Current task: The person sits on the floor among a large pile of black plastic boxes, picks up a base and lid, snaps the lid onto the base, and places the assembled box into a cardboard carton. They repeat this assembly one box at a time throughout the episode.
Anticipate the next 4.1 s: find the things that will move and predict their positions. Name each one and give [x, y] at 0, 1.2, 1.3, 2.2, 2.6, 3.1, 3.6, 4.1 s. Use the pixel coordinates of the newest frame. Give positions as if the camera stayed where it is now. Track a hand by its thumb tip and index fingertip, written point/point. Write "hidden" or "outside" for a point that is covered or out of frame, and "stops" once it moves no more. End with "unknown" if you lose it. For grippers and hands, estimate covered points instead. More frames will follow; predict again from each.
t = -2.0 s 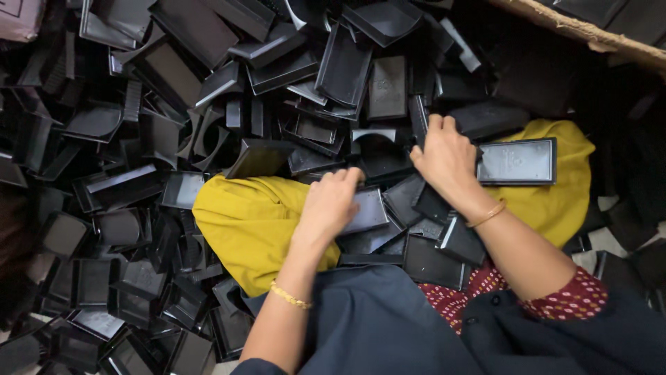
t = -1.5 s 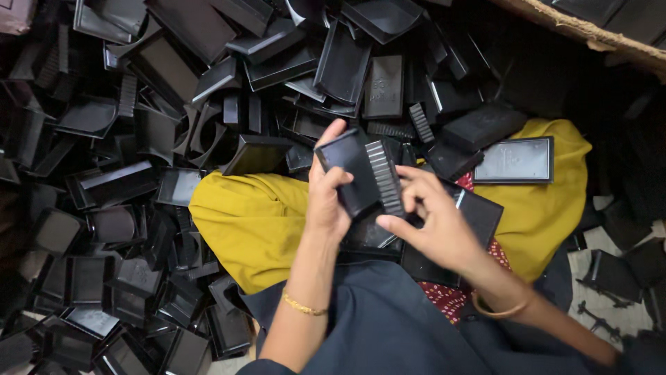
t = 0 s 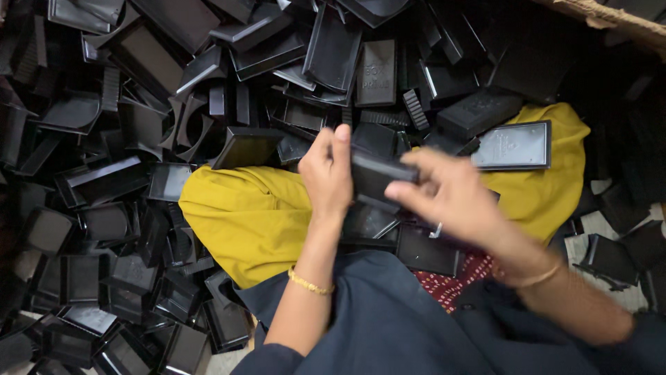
black plastic box base: [377, 187] [364, 179] [365, 183] [438, 116] hidden hidden hidden hidden
black ribbed box lid: [383, 170] [387, 171] [383, 172] [441, 105] hidden hidden hidden hidden
black plastic box base: hidden hidden hidden hidden [355, 105] [350, 177] [368, 191] [390, 203]
black ribbed box lid: hidden hidden hidden hidden hidden [401, 167] [381, 186] [399, 194]
left hand: [343, 124]/[338, 151] [338, 139]/[371, 125] [339, 141]/[368, 124] [370, 96]/[356, 109] [362, 69]/[346, 24] [309, 139]/[338, 125] [337, 151]/[364, 133] [372, 150]/[381, 158]
right hand: [398, 194]/[404, 170] [386, 211]/[396, 157] [387, 211]/[393, 154] [449, 131]/[446, 129] [414, 215]/[384, 168] [402, 201]/[414, 144] [381, 203]/[393, 165] [392, 192]/[376, 195]

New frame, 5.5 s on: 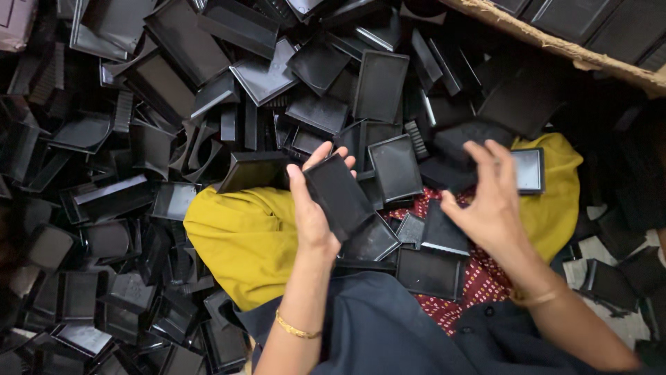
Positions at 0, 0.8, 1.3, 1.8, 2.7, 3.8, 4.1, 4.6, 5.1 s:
black plastic box base: [339, 196] [391, 214] [397, 244] [452, 107] hidden hidden hidden hidden hidden
black embossed box lid: [470, 141] [404, 205] [407, 234] [456, 96] hidden hidden hidden hidden hidden
black plastic box base: hidden hidden [373, 168] [371, 180] [339, 176] [369, 219] [408, 168] [384, 211] hidden
black ribbed box lid: hidden hidden hidden hidden [404, 180] [371, 200] [413, 150] [384, 193] hidden
left hand: [291, 167]/[328, 144] [375, 189]/[393, 159] [371, 183]/[375, 194] [345, 163]/[345, 156] [307, 168]/[331, 138] [340, 169]/[329, 186] [337, 170]/[330, 173] [329, 196]/[328, 187] [296, 173]/[275, 137]
right hand: [447, 195]/[471, 143] [402, 213]/[448, 144] [400, 214]/[389, 190] [451, 146]/[456, 130] [400, 209]/[418, 170] [382, 230]/[386, 205] [427, 183]/[430, 161] [415, 222]/[413, 199] [374, 137]/[410, 91]

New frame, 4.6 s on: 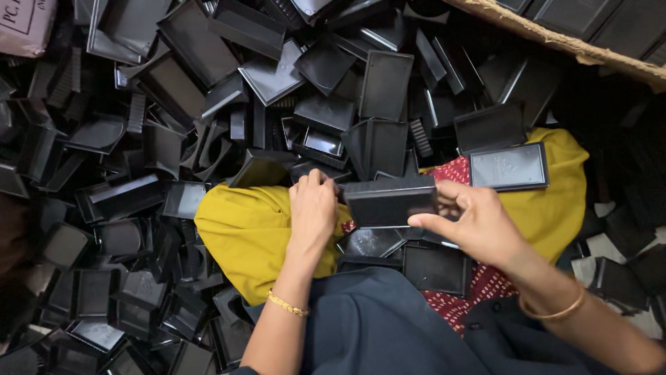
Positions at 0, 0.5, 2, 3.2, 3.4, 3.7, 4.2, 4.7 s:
black embossed box lid: hidden [324, 167] [370, 205] hidden hidden hidden hidden hidden
black plastic box base: hidden hidden hidden [360, 206] [362, 191] [366, 192] [369, 218] [461, 84]
black ribbed box lid: hidden hidden hidden [378, 174] [393, 178] [383, 187] [375, 208] [461, 74]
left hand: [335, 195]/[334, 186] [303, 172]/[282, 137] [326, 162]/[337, 178] [332, 161]/[356, 148] [328, 160]/[354, 152] [338, 161]/[362, 147] [337, 164]/[351, 176] [351, 139]/[355, 137]
right hand: [421, 219]/[418, 197] [379, 136]/[415, 90] [385, 232]/[396, 213] [395, 209]/[418, 180] [394, 221]/[413, 182] [384, 229]/[400, 180] [392, 235]/[383, 212] [474, 124]/[486, 117]

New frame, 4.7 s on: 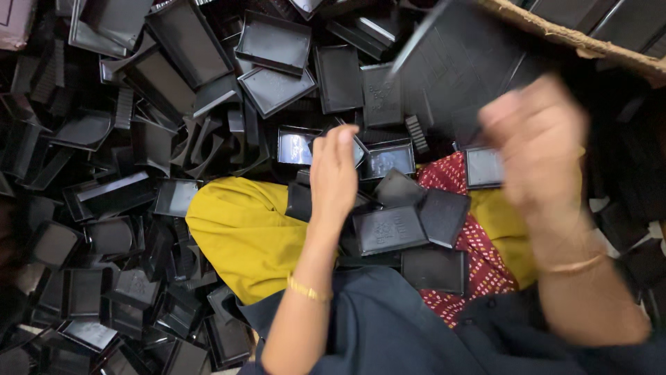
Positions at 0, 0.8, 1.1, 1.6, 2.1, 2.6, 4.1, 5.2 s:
black plastic box base: hidden [346, 174] [363, 187] [367, 184] [376, 188] [366, 187] hidden hidden
black embossed box lid: [400, 190] [404, 153] [390, 176] [382, 178] [389, 183] [382, 171] hidden hidden
left hand: [346, 134]/[351, 132] [308, 143]/[339, 128] [337, 150]/[368, 137] [338, 153]/[362, 131] [353, 156]/[370, 132] [334, 152]/[351, 124] [374, 171]/[373, 160] [340, 167]/[377, 152]
right hand: [471, 120]/[483, 112] [434, 174]/[438, 145] [390, 209]/[406, 164] [391, 211]/[395, 165] [402, 207]/[400, 163] [402, 198]/[400, 154] [416, 180]/[410, 162] [395, 223]/[406, 168]

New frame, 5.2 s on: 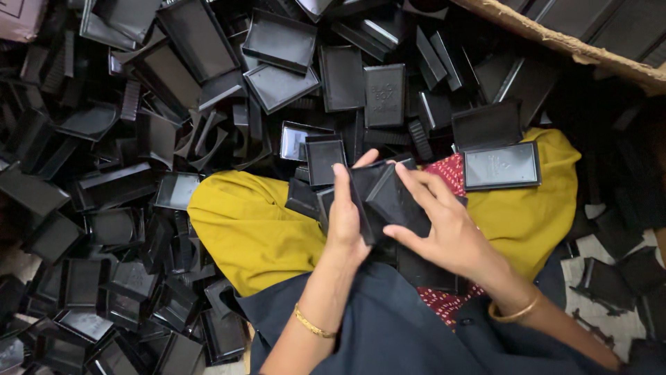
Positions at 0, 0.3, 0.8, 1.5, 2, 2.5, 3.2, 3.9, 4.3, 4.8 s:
black plastic box base: [366, 198] [374, 207] [393, 216] hidden hidden hidden hidden hidden hidden hidden
black plastic box base: [326, 161] [326, 161] [326, 161] [326, 161] [335, 192] [309, 193] [365, 223] [380, 226] [376, 216] hidden
black ribbed box lid: hidden hidden hidden hidden hidden hidden [385, 196] [386, 217] [380, 203] hidden
black plastic box base: hidden hidden hidden hidden hidden hidden [309, 178] [309, 178] [309, 178] [342, 170]
left hand: [341, 166]/[378, 153] [352, 170]/[374, 149] [374, 177]/[375, 166] [372, 223]/[375, 176] [316, 162]/[326, 145] [257, 166]/[292, 154] [342, 175]/[370, 167] [349, 169]/[365, 179] [341, 163]/[338, 179] [327, 166]/[326, 151]
right hand: [394, 223]/[406, 169] [391, 221]/[403, 168] [400, 209]/[385, 191] [494, 123]/[488, 97] [418, 219]/[412, 204] [350, 245]/[335, 227] [392, 207]/[402, 172] [395, 230]/[383, 205] [389, 223]/[396, 200] [451, 193]/[403, 154]

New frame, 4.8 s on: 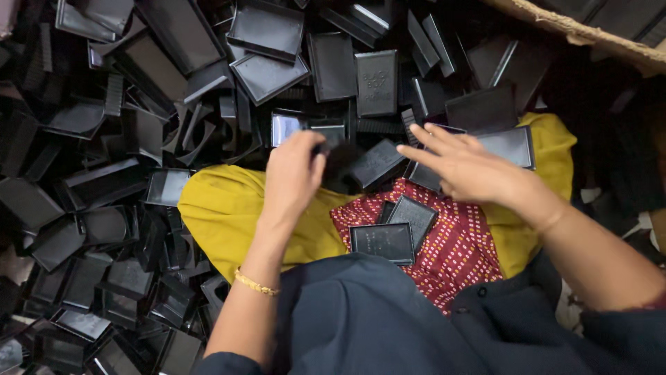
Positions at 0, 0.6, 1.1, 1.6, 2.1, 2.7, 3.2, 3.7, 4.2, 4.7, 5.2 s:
black plastic box base: [335, 161] [355, 179] [365, 184] [370, 211] [450, 108] hidden hidden hidden hidden hidden hidden
black ribbed box lid: [427, 167] [407, 187] [386, 174] [370, 192] [453, 97] hidden hidden hidden hidden hidden hidden
black plastic box base: [376, 164] [376, 164] [376, 164] [376, 164] [380, 155] [369, 145] [390, 165] [393, 168] [390, 170] [385, 207] [515, 17]
glossy black box half: [505, 147] [505, 147] [505, 147] [505, 147] [505, 147] [485, 148] [404, 156] [406, 163] [409, 157] [393, 192] [513, 16]
black embossed box lid: [459, 164] [459, 164] [459, 164] [459, 164] [459, 164] [448, 176] hidden hidden hidden [422, 176] [422, 176]
left hand: [321, 158]/[319, 143] [325, 144]/[356, 131] [340, 153]/[368, 134] [353, 163]/[341, 173] [366, 138]/[353, 146] [349, 156]/[334, 114] [372, 125]/[390, 115] [377, 144]/[393, 127] [364, 149]/[394, 131] [354, 159]/[351, 173] [336, 150]/[321, 150]
right hand: [446, 181]/[397, 143] [426, 179]/[410, 131] [389, 186]/[392, 139] [388, 197]/[373, 192] [495, 125]/[488, 111] [487, 191]/[474, 136] [411, 191]/[417, 136] [412, 201]/[417, 151] [414, 202]/[427, 145] [413, 212]/[398, 197] [562, 35]/[541, 55]

